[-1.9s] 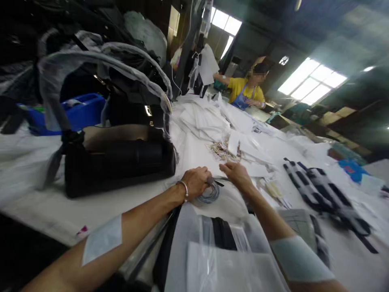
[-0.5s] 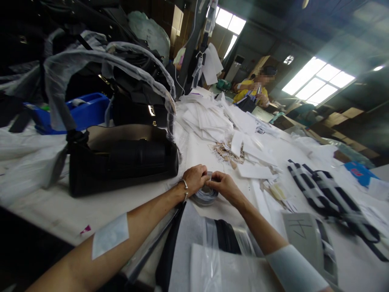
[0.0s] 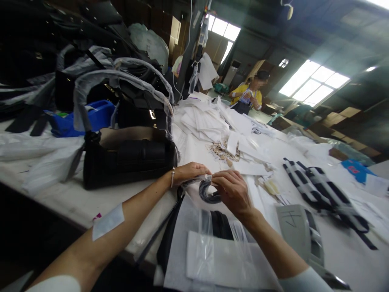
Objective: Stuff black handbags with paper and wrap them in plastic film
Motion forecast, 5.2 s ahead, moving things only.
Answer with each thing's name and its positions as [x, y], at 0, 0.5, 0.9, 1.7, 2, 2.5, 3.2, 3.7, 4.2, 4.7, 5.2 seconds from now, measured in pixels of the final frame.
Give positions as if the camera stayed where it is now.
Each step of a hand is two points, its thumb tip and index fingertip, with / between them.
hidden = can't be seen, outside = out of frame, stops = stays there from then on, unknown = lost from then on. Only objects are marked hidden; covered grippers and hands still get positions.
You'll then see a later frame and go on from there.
coiled plastic-wrapped strap: [209, 191] [214, 214] [222, 219] [226, 226] [231, 226] [232, 226] [233, 226] [226, 223] [221, 217] [221, 216] [219, 219]
left hand: [212, 170]/[210, 176] [231, 206]/[222, 207] [224, 219]/[220, 218] [215, 229]/[219, 225] [219, 229]/[220, 227] [224, 231]/[222, 226] [224, 231]/[221, 224] [213, 227]/[216, 203] [210, 225]/[215, 199] [209, 221]/[212, 196] [210, 227]/[214, 197]
right hand: [214, 182]/[211, 184] [228, 215]/[217, 218] [223, 224]/[222, 229] [227, 236]/[227, 220] [353, 256]/[343, 249] [342, 270]/[336, 272] outside [270, 263]/[265, 247] [215, 223]/[220, 215] [217, 224]/[222, 206] [205, 239]/[205, 221]

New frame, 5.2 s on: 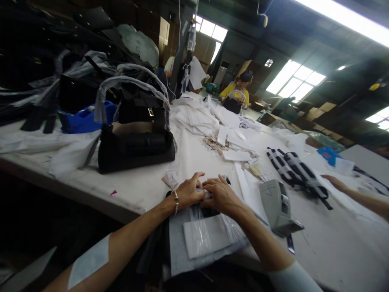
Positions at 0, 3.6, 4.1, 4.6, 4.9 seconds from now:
black handbag with gold clasp: [136, 148] [136, 148] [139, 149] [186, 174] [185, 176]
left hand: [203, 194]/[205, 175] [163, 187]/[164, 176] [118, 140]/[111, 134] [191, 187]/[186, 176] [180, 175]/[181, 170]

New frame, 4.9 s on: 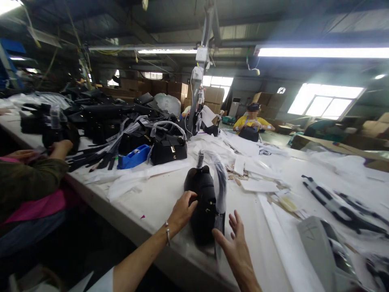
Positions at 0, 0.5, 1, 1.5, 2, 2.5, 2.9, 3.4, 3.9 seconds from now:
black handbag with gold clasp: [202, 204] [209, 204] [211, 230] [208, 226] [207, 223] [217, 218] [216, 220] stops
left hand: [196, 200]/[197, 196] [191, 187]/[199, 179] [214, 196]/[210, 197] [206, 205]/[207, 197] [192, 241]/[202, 212] [205, 219]/[216, 212] [193, 225]/[212, 219] [205, 259]/[210, 222] [219, 240]/[216, 213]
right hand: [216, 226]/[235, 211] [219, 218]/[225, 211] [246, 224]/[244, 222] [210, 242]/[211, 218] [218, 252]/[213, 221] [236, 231]/[221, 216] [220, 243]/[220, 219] [209, 230]/[212, 211] [223, 218]/[219, 207]

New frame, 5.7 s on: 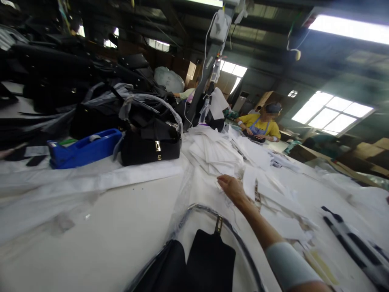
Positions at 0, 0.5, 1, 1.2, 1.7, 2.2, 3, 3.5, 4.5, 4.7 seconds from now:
black handbag with gold clasp: [188, 272] [188, 272] outside outside outside outside outside outside outside outside
white paper sheet: [220, 161] [217, 161] [236, 182] [250, 268] outside outside outside outside outside outside
right hand: [220, 181]/[216, 179] [220, 172]/[216, 168] [267, 203]/[264, 202] outside outside outside outside outside outside outside

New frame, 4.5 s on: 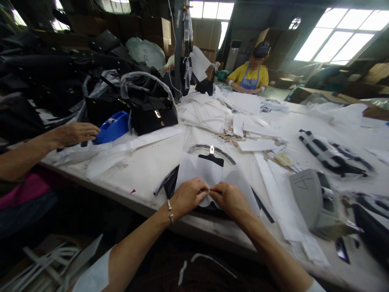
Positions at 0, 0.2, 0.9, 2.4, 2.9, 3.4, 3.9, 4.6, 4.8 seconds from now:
white paper sheet: [214, 183] [214, 183] [214, 183] [211, 188] [210, 190] stops
left hand: [205, 194]/[208, 193] [207, 199]/[211, 194] [208, 197]/[206, 198] [214, 183]/[207, 174] [209, 173]/[202, 173] [208, 171]/[201, 173] [206, 171]/[201, 172] [206, 172]/[201, 173] [205, 176]/[201, 172]
right hand: [211, 192]/[208, 193] [212, 194]/[210, 197] [212, 195]/[208, 192] [212, 177]/[211, 174] [212, 174]/[215, 176] [213, 172]/[220, 178] [215, 171]/[225, 157] [217, 168]/[226, 155] [217, 172]/[214, 165]

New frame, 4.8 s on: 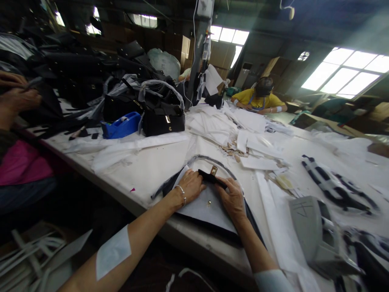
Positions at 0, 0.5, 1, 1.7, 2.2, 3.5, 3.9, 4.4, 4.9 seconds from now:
left hand: [206, 185]/[201, 181] [211, 221]/[216, 210] [205, 219]/[212, 214] [202, 224]/[210, 212] [205, 226]/[211, 213] [203, 226]/[208, 216] [208, 206]/[207, 205] [198, 203]/[199, 191] [198, 190]/[197, 175]
right hand: [218, 184]/[216, 177] [214, 191]/[212, 178] [214, 204]/[206, 197] [211, 206]/[207, 200] [210, 206]/[205, 202] [207, 204]/[207, 207] [209, 203]/[209, 207] [213, 204]/[212, 200] [207, 201]/[215, 185]

